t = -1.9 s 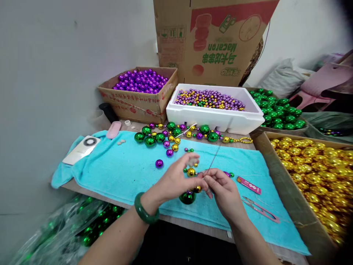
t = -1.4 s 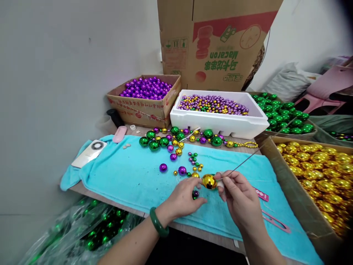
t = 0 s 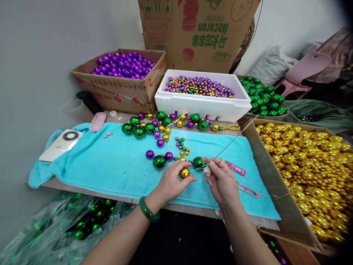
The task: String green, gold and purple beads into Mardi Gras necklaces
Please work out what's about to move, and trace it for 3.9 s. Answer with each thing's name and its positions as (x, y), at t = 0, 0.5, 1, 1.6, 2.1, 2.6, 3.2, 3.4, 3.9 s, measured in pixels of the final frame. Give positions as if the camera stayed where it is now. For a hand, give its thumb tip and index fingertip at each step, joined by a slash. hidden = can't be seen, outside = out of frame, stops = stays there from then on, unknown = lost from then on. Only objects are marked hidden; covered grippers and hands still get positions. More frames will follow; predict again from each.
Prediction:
long beading needle: (236, 137) (293, 132) (316, 134) (237, 132) (231, 137) (209, 144) (202, 164) (188, 168) (183, 168)
left hand: (197, 179)/(194, 165) (183, 175)/(184, 171) (175, 171)/(177, 161) (168, 149)/(169, 146) (175, 136)/(178, 136) (184, 139)/(185, 139) (160, 141)/(162, 138) (159, 143)/(160, 141) (156, 144)/(157, 141)
right hand: (210, 162)/(211, 163) (263, 160)/(264, 162) (280, 162)/(284, 166) (238, 167)/(234, 164) (227, 165)/(225, 169) (217, 167)/(214, 166) (212, 176)/(209, 177) (202, 181)/(199, 184) (196, 180)/(195, 184)

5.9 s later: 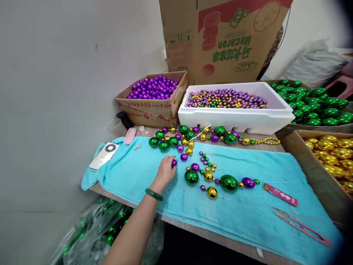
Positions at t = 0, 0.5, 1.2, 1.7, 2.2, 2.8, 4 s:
long beading needle: hidden hidden (291, 150) (274, 158) (274, 159) (212, 187) (215, 188)
small green bead: hidden hidden (307, 198) (292, 195) (290, 195) (229, 203) (227, 198)
large purple bead: (174, 163) (173, 161) (174, 164) (174, 165) (174, 163) (176, 156) (195, 168)
left hand: (174, 166)/(177, 156) (175, 164)/(175, 155) (178, 168)/(177, 158) (178, 168)/(177, 159) (179, 169)/(176, 160) (173, 154)/(178, 155) (197, 173)/(198, 161)

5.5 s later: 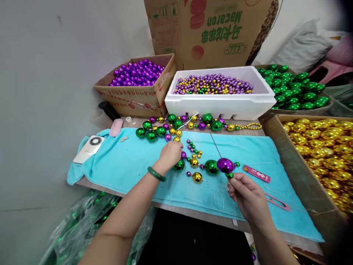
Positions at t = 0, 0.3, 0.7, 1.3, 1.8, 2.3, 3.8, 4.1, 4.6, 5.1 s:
long beading needle: (219, 152) (223, 150) (217, 156) (198, 163) (197, 163) (204, 154) (193, 170) (191, 172) (190, 171) (195, 172)
small green bead: (230, 174) (233, 172) (231, 174) (213, 178) (211, 179) (215, 173) (210, 186) stops
large purple bead: (226, 166) (228, 162) (223, 164) (204, 168) (202, 169) (209, 164) (201, 179) (200, 180) (199, 180) (202, 179)
small gold bead: hidden hidden (202, 139) (180, 141) (178, 141) (205, 155) (193, 170) (192, 172) (190, 172) (197, 172)
large green bead: (152, 136) (152, 136) (152, 136) (152, 136) (152, 136) (152, 136) (163, 150) (162, 150) (163, 149) (185, 163)
left hand: (181, 150)/(183, 148) (200, 152)/(202, 154) (203, 141)/(206, 138) (178, 142)/(178, 138) (179, 144)/(176, 137) (195, 156)/(194, 145) (154, 146)/(168, 149) (154, 147)/(167, 149) (155, 146)/(168, 148) (182, 167)/(181, 151)
right hand: (232, 178)/(231, 179) (236, 176)/(236, 179) (234, 179)/(232, 181) (216, 181)/(216, 185) (215, 182)/(215, 186) (215, 177)/(215, 177) (214, 190)/(213, 193) (213, 191)/(213, 194) (212, 191)/(212, 195) (211, 187)/(211, 188)

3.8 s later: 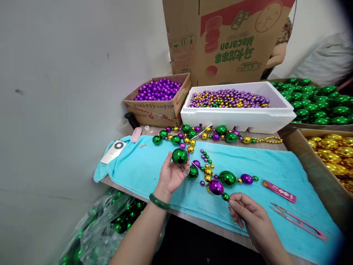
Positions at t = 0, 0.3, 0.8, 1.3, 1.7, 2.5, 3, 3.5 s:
long beading needle: (208, 179) (206, 180) (205, 179) (210, 180) (212, 181) (232, 173) (243, 162) (253, 138)
small green bead: (226, 197) (225, 198) (224, 197) (225, 196) (225, 197) (227, 213) (227, 217) hidden
large purple bead: (216, 188) (215, 189) (214, 188) (217, 188) (218, 189) (224, 203) (233, 212) hidden
small gold bead: (208, 178) (207, 180) (205, 180) (212, 181) (213, 183) hidden hidden hidden
large green bead: (180, 156) (179, 156) (181, 156) (202, 169) (206, 172) (228, 193) (238, 205) (234, 203)
left hand: (172, 152)/(185, 156) (172, 153)/(184, 156) (174, 152)/(185, 155) (200, 171)/(198, 158) (205, 176)/(202, 160) (238, 167)/(242, 167) (254, 156)/(256, 145) (257, 227)/(244, 189)
right hand: (230, 200)/(229, 204) (229, 201)/(229, 206) (228, 200)/(229, 205) (227, 197)/(227, 199) (227, 199)/(226, 201) (244, 194)/(239, 185) (240, 187)/(236, 187) (261, 178)/(251, 177)

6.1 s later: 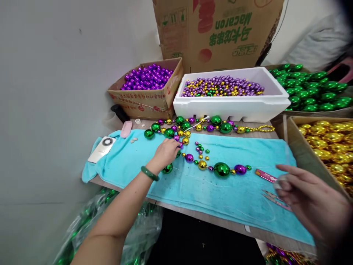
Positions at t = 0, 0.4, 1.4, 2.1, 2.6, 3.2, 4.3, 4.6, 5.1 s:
long beading needle: hidden (236, 150) (216, 168) (215, 168) (220, 163) (216, 166) (222, 160) (232, 151) (230, 155)
small light purple bead: (196, 144) (195, 143) (191, 141) (200, 153) (231, 173) (226, 177) (234, 177) (246, 175) (243, 174)
large gold bead: hidden hidden (186, 138) (186, 138) (188, 139) (192, 139) (229, 169) (240, 165) (237, 166)
left hand: (180, 148)/(181, 147) (195, 143)/(197, 145) (189, 141)/(194, 138) (198, 150)/(203, 149) (189, 144)/(189, 142) (188, 139)/(192, 137) (225, 178)/(225, 160) (183, 144)/(180, 142) (198, 148)/(197, 149)

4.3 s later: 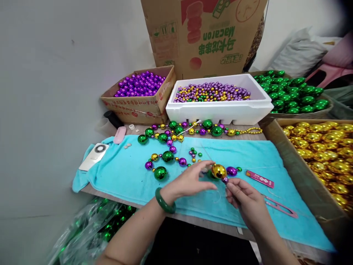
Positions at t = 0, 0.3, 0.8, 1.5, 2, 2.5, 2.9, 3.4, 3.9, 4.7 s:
long beading needle: (212, 163) (222, 155) (220, 158) (220, 159) (220, 158) (212, 162) (211, 163) (214, 163) (215, 161) (205, 167)
small light purple bead: (225, 180) (235, 177) (233, 176) (233, 177) (232, 175) (226, 179) (226, 180) (227, 178) (227, 177) (219, 184)
large gold bead: (218, 172) (230, 167) (227, 168) (226, 168) (226, 167) (218, 171) (217, 172) (220, 170) (221, 169) (212, 175)
small green bead: hidden hidden hidden (193, 149) (194, 146) (195, 141) (194, 143) (212, 160) (213, 159) (203, 166)
large purple bead: (173, 149) (173, 149) (173, 149) (173, 149) (173, 149) (173, 149) (173, 149) (173, 149) (176, 148) (184, 145)
left hand: (214, 181)/(214, 163) (177, 149)/(174, 146) (191, 152)/(190, 153) (173, 137)/(173, 137) (194, 148)/(197, 147) (194, 142)/(194, 139) (195, 146)/(193, 140) (199, 154)/(197, 145) (178, 152)/(180, 148) (178, 138)/(188, 143)
right hand: (226, 182)/(226, 185) (238, 180)/(237, 183) (235, 180)/(234, 183) (236, 180)/(235, 183) (235, 179)/(235, 182) (230, 182)/(229, 186) (230, 183)/(228, 187) (230, 182)/(228, 184) (230, 181)/(230, 185) (224, 186)/(222, 190)

